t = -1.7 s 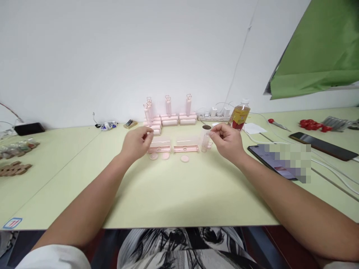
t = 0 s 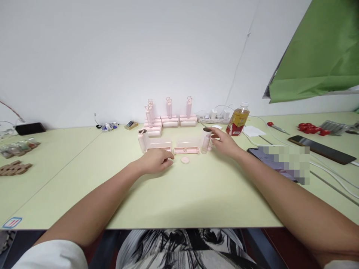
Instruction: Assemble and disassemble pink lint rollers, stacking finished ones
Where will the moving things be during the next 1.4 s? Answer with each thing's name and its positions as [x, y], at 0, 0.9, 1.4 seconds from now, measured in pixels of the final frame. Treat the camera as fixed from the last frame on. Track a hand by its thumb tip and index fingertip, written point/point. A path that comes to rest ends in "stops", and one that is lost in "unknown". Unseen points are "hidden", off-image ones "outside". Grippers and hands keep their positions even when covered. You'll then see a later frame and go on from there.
right hand: [213, 140]/[205, 129] [215, 140]/[205, 130] [214, 138]/[213, 124]

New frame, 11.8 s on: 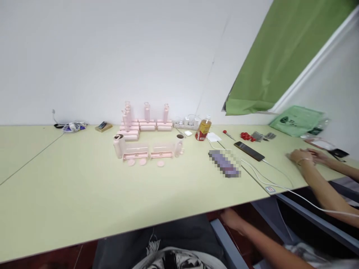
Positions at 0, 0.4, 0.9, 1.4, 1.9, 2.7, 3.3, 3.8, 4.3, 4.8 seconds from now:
white lint paper roll: [179, 142] [179, 142] [179, 142] [179, 142] [177, 141] [170, 162] [173, 160] [145, 147] [153, 150] [156, 149]
round pink end cap: [161, 165] [161, 165] [161, 165] [161, 165] [161, 165] [161, 165] [161, 165] [161, 165] [168, 166] [174, 152]

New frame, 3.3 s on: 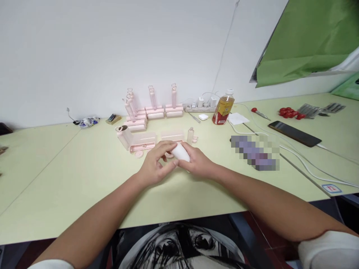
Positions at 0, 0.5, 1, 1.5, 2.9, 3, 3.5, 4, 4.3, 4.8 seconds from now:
white lint paper roll: [181, 152] [149, 138] [156, 141] [160, 140] [173, 160] [171, 158] [159, 146] [154, 142] [159, 146] [170, 158]
round pink end cap: [170, 157] [170, 157] [177, 158] [181, 142] hidden hidden hidden hidden hidden hidden
pink roller housing: [170, 145] [170, 145] [170, 145] [170, 145] [170, 145] [170, 145] [170, 145] [173, 156] [172, 166] [178, 169]
left hand: [175, 160]/[176, 143] [136, 130]/[144, 131] [144, 133]/[153, 140] [147, 135]/[153, 142] [176, 172]/[181, 144] [174, 170]/[179, 143] [165, 152]/[160, 132] [159, 146]/[153, 130] [162, 148]/[158, 134] [177, 160]/[174, 144]
right hand: [175, 162]/[171, 148] [173, 160]/[169, 156] [179, 164]/[177, 162] [183, 147]/[187, 146] [178, 160]/[177, 135] [179, 152]/[177, 140] [183, 155]/[180, 143] [189, 155]/[185, 154] [183, 158]/[179, 154] [180, 154]/[187, 158]

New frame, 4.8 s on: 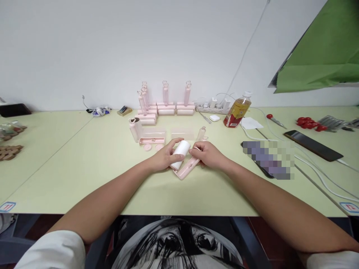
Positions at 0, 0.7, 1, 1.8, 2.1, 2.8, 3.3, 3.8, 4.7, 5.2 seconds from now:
white lint paper roll: [179, 153] [179, 153] [179, 155] [182, 156] [181, 157] [181, 157] [180, 154] [179, 152] [179, 152] [175, 144]
pink roller housing: [187, 165] [185, 164] [184, 164] [190, 163] [191, 161] [187, 161] [188, 152] [186, 150] [184, 151] [181, 143]
left hand: [186, 156]/[184, 140] [183, 156]/[184, 140] [178, 163]/[187, 144] [187, 165]/[192, 151] [189, 164]/[196, 153] [187, 165]/[196, 149] [186, 161]/[193, 146] [187, 160]/[190, 144] [185, 159]/[188, 141] [181, 149]/[178, 133]
right hand: [188, 152]/[196, 156] [188, 145]/[188, 153] [189, 143]/[187, 154] [188, 151]/[188, 159] [188, 151]/[188, 156] [188, 153]/[189, 154] [187, 152]/[189, 153] [185, 155]/[183, 148] [185, 154]/[180, 147] [201, 136]/[202, 132]

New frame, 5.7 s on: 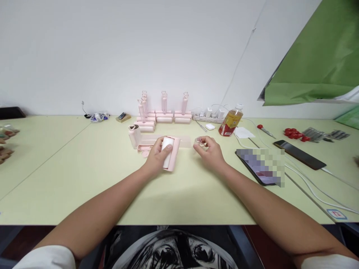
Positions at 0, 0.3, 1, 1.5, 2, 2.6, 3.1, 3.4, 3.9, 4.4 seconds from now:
white lint paper roll: [167, 152] [167, 153] [170, 155] [170, 154] [160, 147] [163, 149] [165, 150] [165, 151] [161, 148] [163, 147]
pink roller housing: [173, 154] [173, 155] [176, 157] [176, 157] [168, 148] [169, 151] [171, 152] [172, 153] [170, 148] [171, 149]
translucent pink roller handle: [199, 143] [187, 157] [187, 160] [187, 158] [184, 148] [186, 153] stops
small pink handle plug with loop: [202, 147] [202, 147] [202, 147] [202, 147] [200, 146] [201, 156] [204, 155] [206, 156] stops
left hand: [173, 145]/[171, 140] [172, 143]/[171, 143] [177, 155]/[174, 146] [180, 157]/[174, 146] [170, 145]/[163, 140] [173, 148]/[167, 141] [175, 149]/[169, 142] [175, 150]/[168, 142] [171, 149]/[163, 135] [174, 150]/[166, 135]
right hand: [195, 146]/[196, 143] [185, 162]/[184, 158] [186, 162]/[183, 160] [186, 157]/[183, 155] [197, 146]/[197, 148] [198, 151]/[190, 149] [202, 143]/[198, 151] [203, 143]/[199, 149] [203, 149]/[195, 146] [202, 153]/[205, 152]

